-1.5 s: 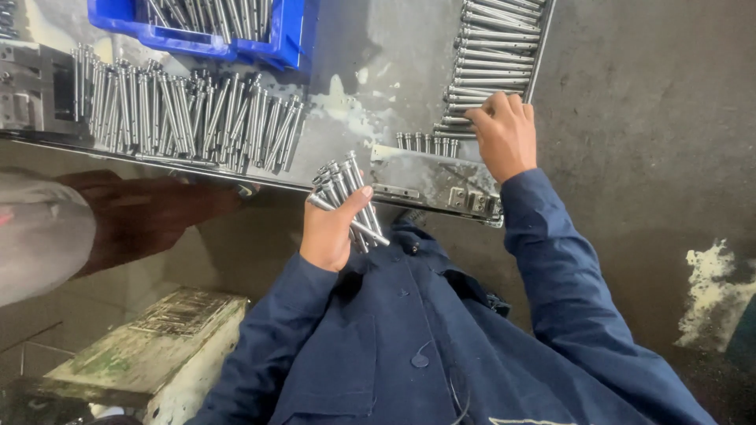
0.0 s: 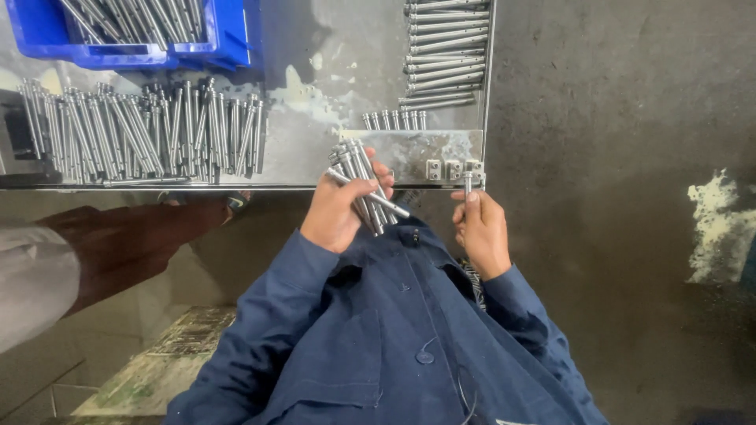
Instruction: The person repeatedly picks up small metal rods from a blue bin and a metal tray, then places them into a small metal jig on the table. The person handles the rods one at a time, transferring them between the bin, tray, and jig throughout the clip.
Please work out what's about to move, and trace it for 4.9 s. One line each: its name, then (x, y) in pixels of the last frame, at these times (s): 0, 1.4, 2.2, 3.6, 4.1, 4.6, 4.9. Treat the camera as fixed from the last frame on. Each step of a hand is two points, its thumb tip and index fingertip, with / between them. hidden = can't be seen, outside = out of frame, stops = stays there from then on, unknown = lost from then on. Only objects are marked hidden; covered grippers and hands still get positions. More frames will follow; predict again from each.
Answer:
bundle of metal rods: (364, 189) (322, 186) (384, 190) (379, 184) (389, 184) (390, 181) (396, 182)
metal rod with head: (468, 192) (520, 115) hidden hidden hidden hidden hidden
metal rod with head: hidden hidden (420, 187) (486, 192) (483, 201) (481, 203) (483, 190)
left hand: (381, 182)/(374, 152) (339, 160)/(337, 163) (427, 176)/(411, 173) (382, 198)/(380, 176) stops
right hand: (476, 195)/(452, 196) (483, 111)/(481, 91) (438, 170)/(438, 161) (506, 177)/(469, 208) (489, 192)/(469, 200) (491, 185)/(466, 203) (486, 185)/(462, 205)

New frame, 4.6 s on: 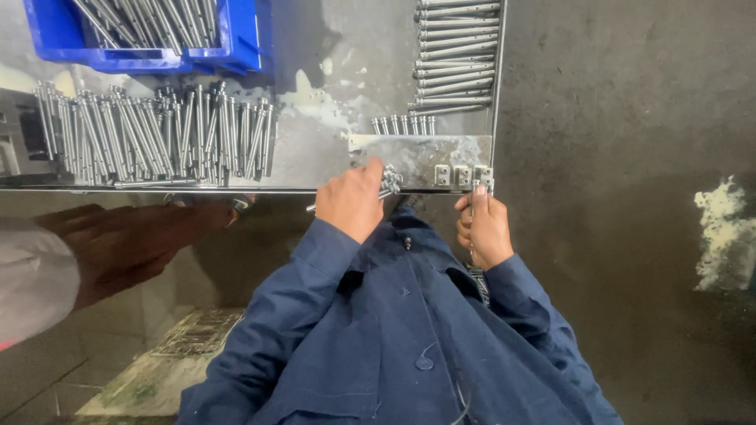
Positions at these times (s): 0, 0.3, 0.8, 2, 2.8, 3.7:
bundle of metal rods: (383, 184) (389, 185) (389, 180) (311, 201) (317, 204) (345, 200)
metal rod with head: (474, 207) (476, 194) (472, 190) (440, 149) (447, 61) (457, 50)
left hand: (373, 199)/(371, 182) (374, 199)/(374, 184) (370, 188)/(374, 188) (338, 179)/(326, 181) (331, 175)/(334, 176) (374, 173)/(367, 175)
right hand: (483, 189)/(458, 206) (479, 189)/(455, 209) (473, 186)/(459, 205) (434, 154)/(436, 147) (454, 66)/(452, 55) (496, 77)/(498, 74)

